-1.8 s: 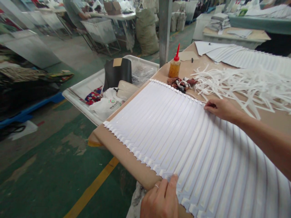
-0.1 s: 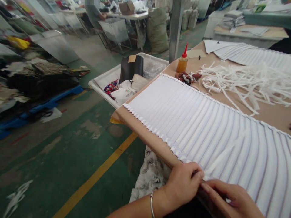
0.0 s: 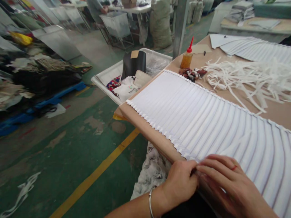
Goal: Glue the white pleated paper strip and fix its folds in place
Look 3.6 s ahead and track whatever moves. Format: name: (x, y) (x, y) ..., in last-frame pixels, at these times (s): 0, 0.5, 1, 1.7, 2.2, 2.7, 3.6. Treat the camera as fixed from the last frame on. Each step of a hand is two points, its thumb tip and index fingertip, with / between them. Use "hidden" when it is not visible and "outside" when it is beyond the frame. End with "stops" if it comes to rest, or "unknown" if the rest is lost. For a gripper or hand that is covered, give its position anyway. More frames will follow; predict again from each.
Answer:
narrow white strip: (227, 147) (190, 139) (189, 128) (192, 120) (195, 110) (192, 114) (190, 116)
left hand: (200, 173)/(202, 180) (176, 154)/(178, 156) (172, 149)/(177, 143) (174, 147)/(178, 138) (172, 146)/(177, 139) (169, 145)/(176, 138) (169, 142)/(176, 137)
right hand: (203, 179)/(196, 175) (187, 141)/(190, 146) (186, 129)/(189, 131) (189, 123)/(191, 124) (197, 110)/(200, 111) (205, 97)/(207, 99) (206, 94)/(208, 95)

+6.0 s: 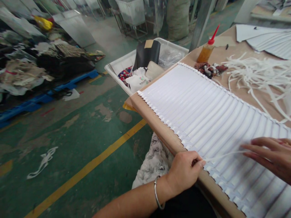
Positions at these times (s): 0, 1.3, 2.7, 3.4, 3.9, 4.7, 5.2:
narrow white strip: (232, 153) (192, 119) (201, 106) (200, 106) (198, 107) (199, 106) hidden
narrow white strip: hidden hidden (253, 150) (253, 150) (253, 150) (253, 150) (232, 155)
left hand: (206, 163)/(203, 169) (180, 137)/(183, 130) (177, 135)/(183, 128) (176, 132)/(182, 127) (176, 132)/(182, 127) (176, 134)/(183, 128) (204, 156)/(208, 147)
right hand: (245, 157)/(232, 146) (189, 121)/(192, 124) (206, 103)/(210, 105) (217, 90)/(219, 93) (217, 90)/(220, 93) (240, 115)/(235, 115) (244, 155)/(239, 153)

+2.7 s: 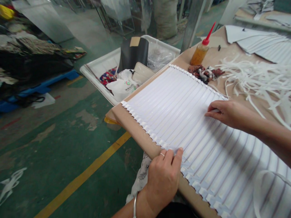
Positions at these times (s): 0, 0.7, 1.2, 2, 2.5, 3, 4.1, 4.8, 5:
narrow white strip: (263, 174) (263, 174) (263, 174) (263, 174) (245, 187) (226, 184) (189, 136) (200, 115) (201, 112)
left hand: (175, 159)/(182, 149) (175, 159)/(181, 149) (174, 159)/(180, 149) (174, 160)/(182, 150) (216, 200)/(218, 183) (195, 196)/(197, 204) (171, 161)/(175, 153) (171, 155)/(175, 144) (169, 155)/(175, 145)
right hand: (206, 114)/(209, 116) (216, 98)/(218, 101) (215, 97)/(219, 101) (245, 129)/(239, 129) (261, 188)/(253, 184) (229, 191)/(214, 178) (183, 137)/(188, 139) (203, 112)/(208, 114) (205, 107)/(209, 109)

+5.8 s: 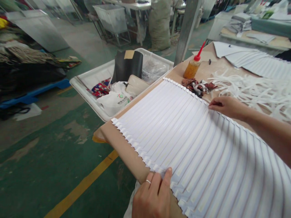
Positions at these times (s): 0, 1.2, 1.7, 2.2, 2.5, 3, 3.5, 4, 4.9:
narrow white strip: hidden (213, 99) (244, 180) (216, 192) (188, 190) (177, 158) (177, 157) (193, 126) (186, 130)
left hand: (162, 186)/(170, 170) (160, 192)/(167, 175) outside/(250, 209) (185, 212)/outside (181, 196)/(182, 204) (163, 187)/(167, 187) (165, 178)/(168, 165) (162, 175)/(167, 166) (158, 175)/(165, 166)
right hand: (209, 107)/(210, 110) (211, 102)/(214, 105) unknown

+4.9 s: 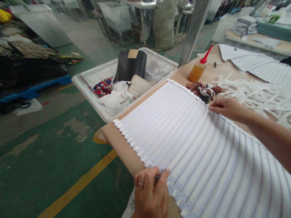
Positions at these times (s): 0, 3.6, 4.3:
narrow white strip: hidden (230, 213) (182, 172)
left hand: (160, 181)/(168, 172) outside (154, 191)/(153, 203)
right hand: (209, 108)/(210, 110) outside (175, 169)/(176, 174)

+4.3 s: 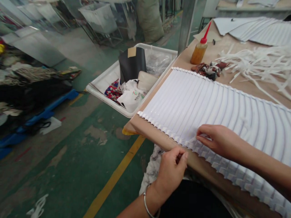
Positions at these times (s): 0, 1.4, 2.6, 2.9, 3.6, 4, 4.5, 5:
narrow white strip: (205, 137) (203, 117) (200, 109) (199, 109) hidden hidden hidden hidden
narrow white strip: hidden hidden hidden hidden hidden (251, 96) (211, 140) (195, 126)
left hand: (186, 154)/(187, 162) (184, 142)/(189, 137) (179, 142)/(187, 138) (178, 142)/(187, 138) (178, 144)/(186, 139) (192, 145)/(197, 138) (192, 148)/(194, 159) (180, 146)/(183, 148)
right hand: (198, 137)/(199, 141) (201, 118)/(204, 121) (212, 82)/(213, 85) (213, 81)/(213, 85) unknown

